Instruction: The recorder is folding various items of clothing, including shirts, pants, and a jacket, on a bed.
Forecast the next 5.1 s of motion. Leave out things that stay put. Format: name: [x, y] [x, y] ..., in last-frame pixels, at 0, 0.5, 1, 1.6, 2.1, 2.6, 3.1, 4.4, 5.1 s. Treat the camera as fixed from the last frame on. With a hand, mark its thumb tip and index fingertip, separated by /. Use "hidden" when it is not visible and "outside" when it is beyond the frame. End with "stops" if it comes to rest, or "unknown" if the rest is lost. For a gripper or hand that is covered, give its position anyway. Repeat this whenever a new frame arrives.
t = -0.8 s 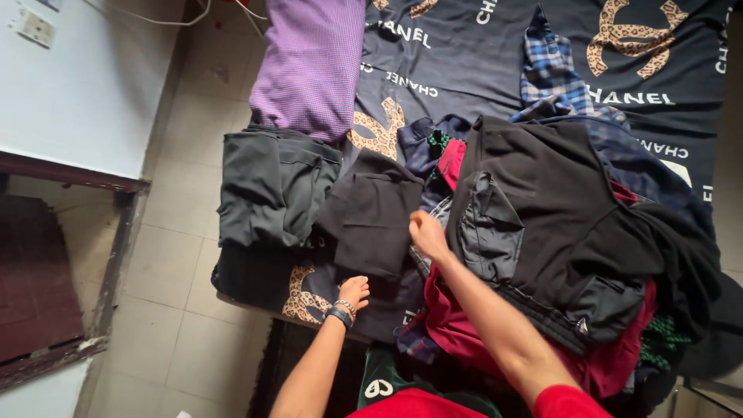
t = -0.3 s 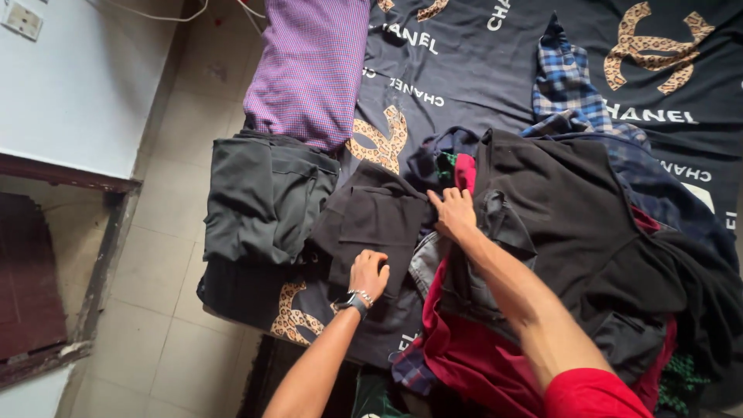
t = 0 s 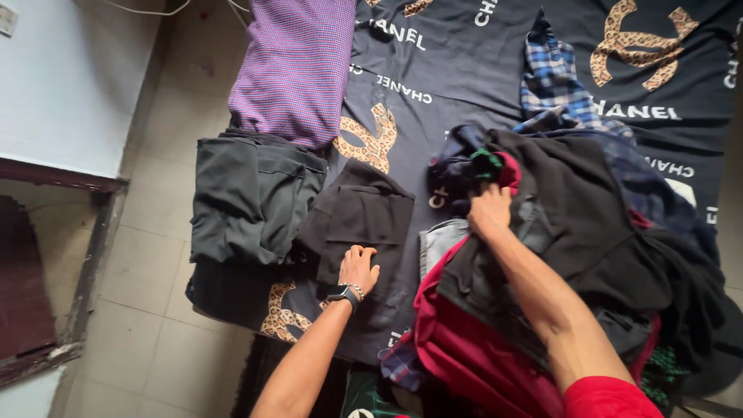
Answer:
black sweatpants: [580, 232] [590, 254] [590, 254] [595, 263] [673, 327] outside outside [628, 175] [626, 165]
left hand: [377, 268]/[373, 252] [358, 236]/[319, 210] [371, 223]/[354, 203] [590, 312]/[571, 279] outside unknown
right hand: [473, 210]/[473, 197] [461, 236]/[460, 213] [567, 293]/[595, 272] [550, 359]/[610, 338] outside outside outside outside outside

